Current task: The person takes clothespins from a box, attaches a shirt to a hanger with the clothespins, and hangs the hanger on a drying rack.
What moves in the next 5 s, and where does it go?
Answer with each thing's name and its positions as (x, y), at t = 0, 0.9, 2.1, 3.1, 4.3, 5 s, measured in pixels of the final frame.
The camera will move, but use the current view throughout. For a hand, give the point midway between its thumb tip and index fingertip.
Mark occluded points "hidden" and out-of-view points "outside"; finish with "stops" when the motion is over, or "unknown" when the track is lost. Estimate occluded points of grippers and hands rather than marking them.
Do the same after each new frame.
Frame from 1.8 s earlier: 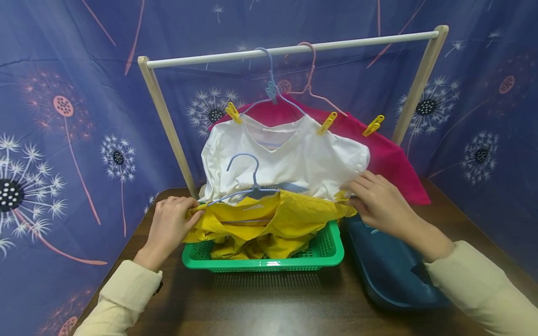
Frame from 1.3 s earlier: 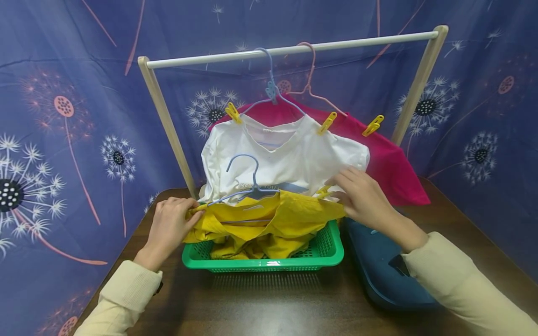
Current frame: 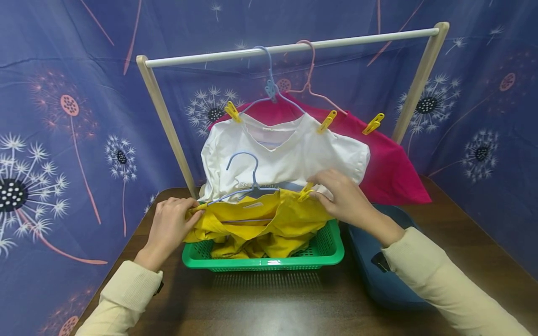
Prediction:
right hand: (315, 191) (343, 196) (377, 225) (378, 228) (375, 229) (377, 221)

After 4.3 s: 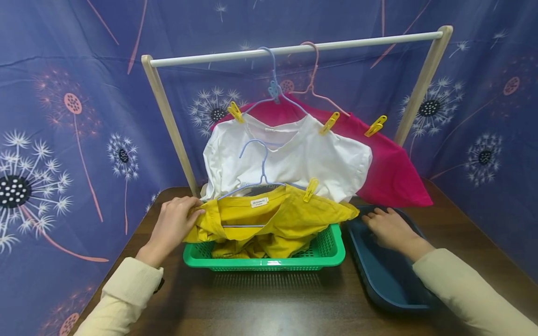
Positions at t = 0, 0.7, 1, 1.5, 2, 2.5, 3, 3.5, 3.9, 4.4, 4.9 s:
yellow T-shirt: (267, 224) (267, 224) (267, 225) (267, 224) (266, 224) (266, 224) (265, 227) (264, 228) (262, 229) (254, 231) (250, 233)
light blue wire hanger: (263, 185) (263, 184) (263, 184) (263, 184) (262, 184) (263, 184) (251, 186) (263, 168) (263, 182) stops
light blue clothespin: hidden hidden hidden (359, 210) (334, 201) (293, 195) (257, 195) (233, 196) (215, 198) (202, 202) (200, 203)
left hand: (206, 210) (201, 216) (199, 217) (198, 216) (196, 217) (194, 220) stops
right hand: (376, 232) (378, 223) (377, 218) (365, 209) (337, 202) (296, 198) (261, 195) (235, 196) (217, 197) (204, 199) (205, 201)

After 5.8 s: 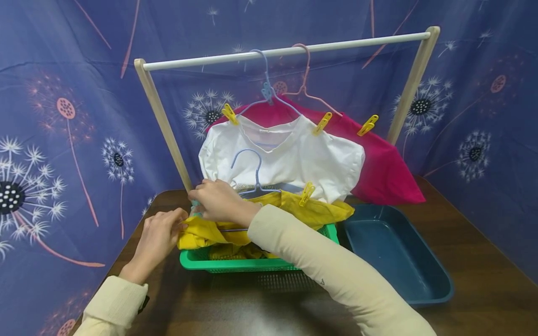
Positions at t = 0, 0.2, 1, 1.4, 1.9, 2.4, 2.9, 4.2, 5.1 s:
yellow T-shirt: (244, 233) (246, 233) (258, 235) (263, 226) (263, 226) (262, 225) (262, 225) (258, 196) (254, 172)
light blue wire hanger: (258, 189) (258, 189) (258, 176) (254, 188) (257, 188) (258, 187) (258, 187) (243, 135) (226, 88)
yellow clothespin: (307, 194) (307, 194) (307, 194) (307, 194) (307, 194) (307, 194) (307, 194) (299, 146) (278, 96)
light blue clothespin: (196, 205) (196, 205) (199, 207) (199, 207) (199, 207) (199, 207) (199, 207) (179, 154) (167, 113)
left hand: (188, 224) (189, 224) (189, 224) (189, 223) (189, 224) (189, 223) (191, 223) (172, 169) (159, 128)
right hand: (197, 208) (197, 206) (228, 204) (258, 196) (302, 186) (325, 197) (326, 208) (328, 160) (306, 107)

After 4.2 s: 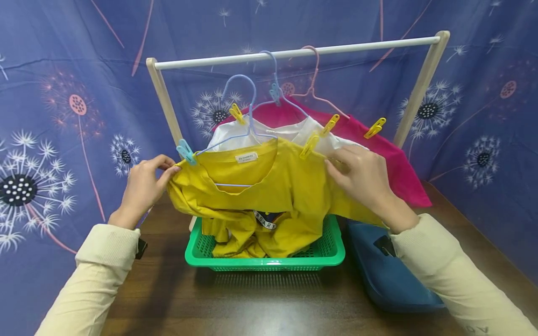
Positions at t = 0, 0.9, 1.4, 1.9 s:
yellow T-shirt: (264, 196) (261, 171) (259, 170) (260, 179)
light blue wire hanger: (250, 134) (235, 88) (236, 86) (234, 99)
yellow clothespin: (309, 146) (290, 96) (286, 92) (283, 107)
light blue clothespin: (187, 152) (176, 111) (177, 110) (180, 120)
left hand: (179, 167) (168, 126) (168, 124) (171, 134)
right hand: (335, 161) (314, 108) (308, 104) (305, 119)

